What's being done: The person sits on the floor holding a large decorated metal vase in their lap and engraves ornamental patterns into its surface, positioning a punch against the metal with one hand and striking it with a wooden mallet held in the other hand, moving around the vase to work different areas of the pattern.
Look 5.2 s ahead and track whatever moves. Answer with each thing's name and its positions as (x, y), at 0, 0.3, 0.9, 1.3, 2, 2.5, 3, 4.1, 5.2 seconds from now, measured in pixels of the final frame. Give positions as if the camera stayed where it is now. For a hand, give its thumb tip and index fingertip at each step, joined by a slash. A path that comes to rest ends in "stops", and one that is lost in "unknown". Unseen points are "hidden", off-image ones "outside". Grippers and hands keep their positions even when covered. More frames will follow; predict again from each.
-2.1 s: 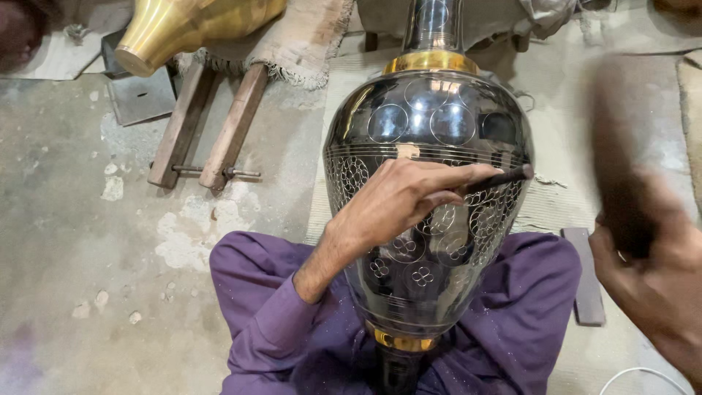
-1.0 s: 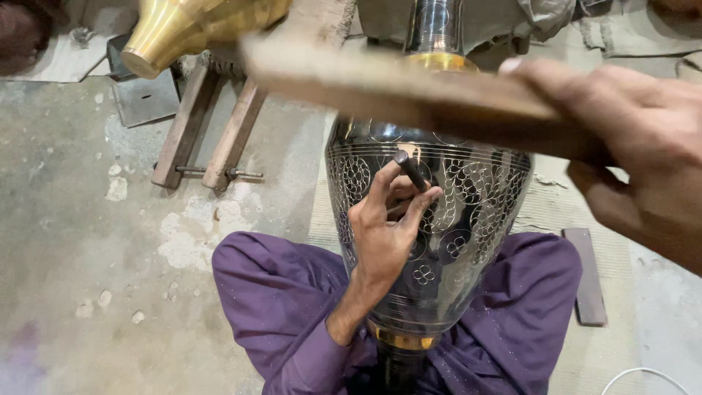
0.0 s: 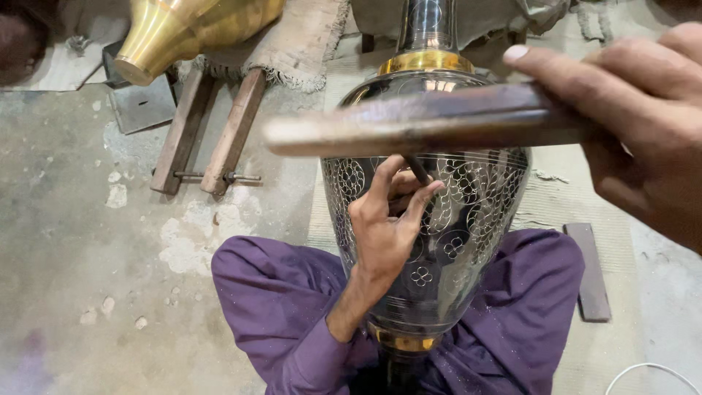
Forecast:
wooden mallet stick: (439, 123) (517, 57) (559, 166) (593, 256) (624, 247) (604, 230) (575, 196) (494, 89) (536, 151)
dark metal engraving punch: (420, 172) (440, 158) (492, 181) (502, 215) (505, 224) (503, 217) (476, 173) (433, 152) (474, 171)
left hand: (433, 185)/(414, 152) (439, 184)/(435, 144) (462, 209)/(499, 168) (458, 197)/(500, 196) (464, 210)/(503, 211) (460, 194)/(511, 198) (450, 189)/(483, 155) (436, 181)/(429, 140) (454, 197)/(474, 151)
right hand: (584, 113)/(513, 59) (631, 134)/(565, 75) (615, 224)/(624, 208) (555, 263)/(580, 249) (537, 287)/(573, 286) (537, 289)/(568, 281) (556, 285)/(595, 241) (616, 146)/(580, 56) (611, 221)/(605, 161)

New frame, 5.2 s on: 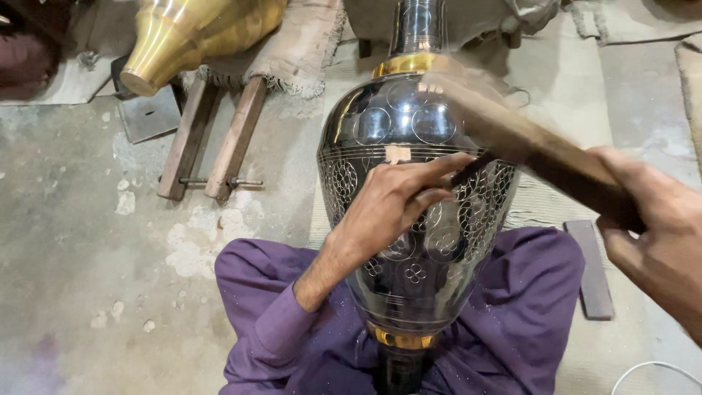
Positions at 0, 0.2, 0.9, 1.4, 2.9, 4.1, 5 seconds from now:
wooden mallet stick: (532, 148) (664, 139) (527, 158) (537, 86) (575, 173) (518, 152) (474, 165)
dark metal engraving punch: (469, 170) (484, 174) (446, 155) (449, 159) (447, 166) (435, 182) (424, 196)
left hand: (451, 196)/(468, 150) (451, 202)/(480, 160) (438, 187)/(441, 140) (440, 190)/(442, 140) (437, 193)/(443, 149) (439, 199)/(428, 163) (436, 203)/(420, 184)
right hand: (610, 217)/(600, 156) (599, 209)/(629, 175) (590, 215)/(575, 154) (631, 169)/(611, 94) (608, 244)/(630, 187) (658, 160)/(592, 101) (596, 147)/(528, 107)

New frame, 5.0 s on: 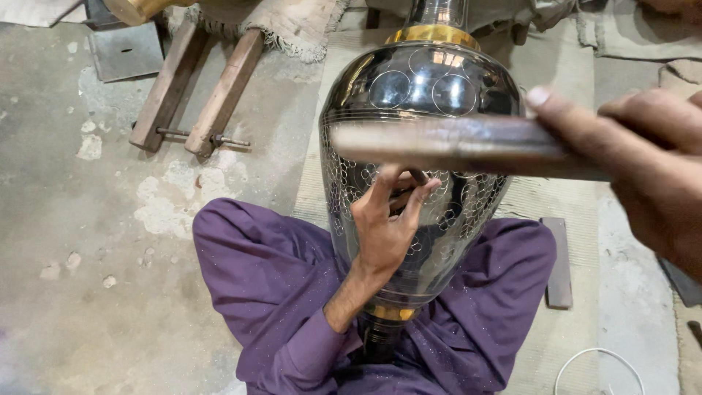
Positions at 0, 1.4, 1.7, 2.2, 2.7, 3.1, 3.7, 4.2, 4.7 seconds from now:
wooden mallet stick: (477, 148) (553, 170) (566, 121) (485, 121) (519, 146) (541, 152) (525, 119) (483, 117) (481, 132)
dark metal engraving punch: (418, 177) (433, 153) (434, 156) (423, 161) (388, 168) (402, 138) (430, 139) (423, 151) (420, 157)
left hand: (429, 185)/(416, 164) (436, 181)/(434, 138) (434, 180)/(433, 143) (429, 182)/(423, 148) (405, 177)/(394, 148) (417, 169)/(398, 118) (424, 166)/(429, 125) (430, 169)/(426, 133) (428, 169)/(421, 138)
right hand: (595, 144)/(542, 94) (607, 228)/(603, 161) (623, 178)/(619, 112) (630, 140)/(572, 74) (637, 185)/(595, 110) (602, 209)/(592, 148) (609, 172)/(596, 100) (587, 147)/(554, 77) (573, 172)/(550, 99)

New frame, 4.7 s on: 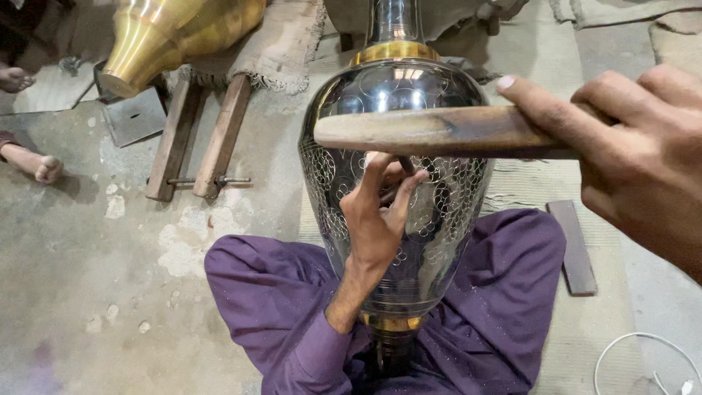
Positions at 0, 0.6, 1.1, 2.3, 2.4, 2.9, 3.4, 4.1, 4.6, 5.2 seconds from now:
wooden mallet stick: (455, 132) (433, 124) (532, 92) (519, 183) (509, 174) (482, 78) (448, 126) (468, 152) (492, 129) (643, 166)
dark metal engraving punch: (406, 165) (408, 164) (446, 141) (422, 148) (420, 149) (413, 152) (400, 170) (415, 164) (426, 160) (482, 170)
left hand: (417, 175)/(401, 147) (422, 176)/(404, 143) (436, 173)/(439, 127) (426, 179)/(419, 130) (421, 179)/(415, 131) (414, 179)/(408, 135) (414, 188)/(394, 154) (419, 187)/(405, 168) (427, 179)/(421, 141) (447, 195)/(479, 158)
right hand: (556, 154)/(511, 89) (577, 134)/(522, 78) (610, 146)/(599, 74) (557, 241)/(560, 182) (563, 225)/(553, 166) (599, 141)/(561, 71) (581, 164)/(544, 98) (594, 139)/(547, 96) (599, 157)/(556, 87) (571, 214)/(600, 176)

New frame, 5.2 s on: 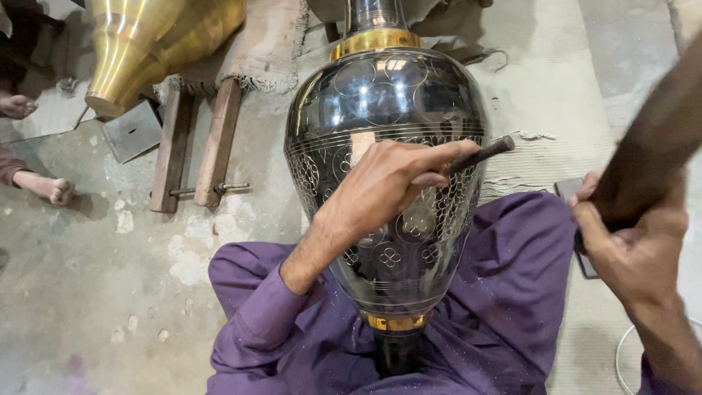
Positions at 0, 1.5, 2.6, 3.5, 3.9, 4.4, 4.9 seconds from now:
wooden mallet stick: (656, 137) (597, 224) (556, 244) (585, 260) (543, 186) (482, 126) (383, 128)
dark metal engraving punch: (480, 156) (495, 183) (499, 197) (427, 135) (383, 150) (389, 164) (393, 168)
left hand: (446, 186)/(476, 144) (452, 186)/(489, 167) (465, 182)/(499, 181) (424, 165)/(421, 117) (403, 172)/(372, 134) (409, 174)/(377, 147) (410, 177)/(388, 155)
right hand: (579, 195)/(608, 152) (527, 259)/(548, 252) (513, 274)/(544, 260) (522, 282)/(567, 264) (523, 266)/(543, 228) (579, 175)/(590, 140) (555, 163)/(535, 113)

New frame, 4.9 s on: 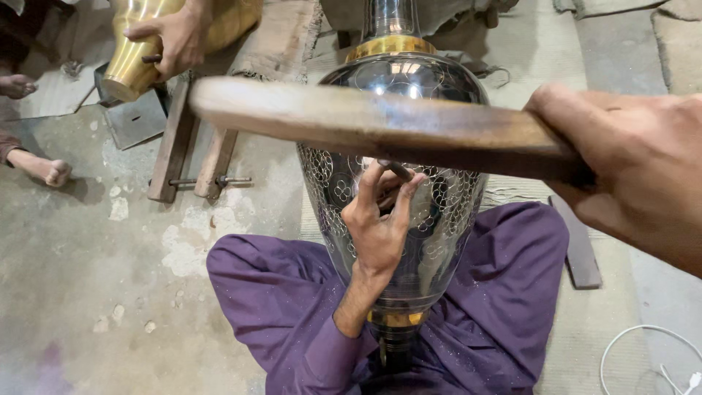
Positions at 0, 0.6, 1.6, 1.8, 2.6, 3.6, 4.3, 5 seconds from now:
wooden mallet stick: (393, 129) (478, 124) (604, 137) (594, 168) (530, 167) (446, 140) (355, 153) (422, 87)
dark metal engraving punch: (398, 170) (430, 155) (481, 159) (488, 167) (420, 148) (413, 173) (415, 168) (417, 162)
left hand: (414, 180)/(395, 157) (430, 173)/(425, 134) (446, 192)/(473, 148) (448, 195)/(482, 156) (420, 177)/(413, 132) (418, 180)/(407, 151) (411, 194)/(392, 175) (424, 187)/(412, 152)
right hand: (554, 172)/(539, 124) (581, 151)/(572, 111) (580, 218)/(608, 213) (564, 238)/(588, 237) (557, 236)/(573, 180) (559, 143)/(499, 89) (514, 179)/(480, 118) (548, 139)/(545, 84)

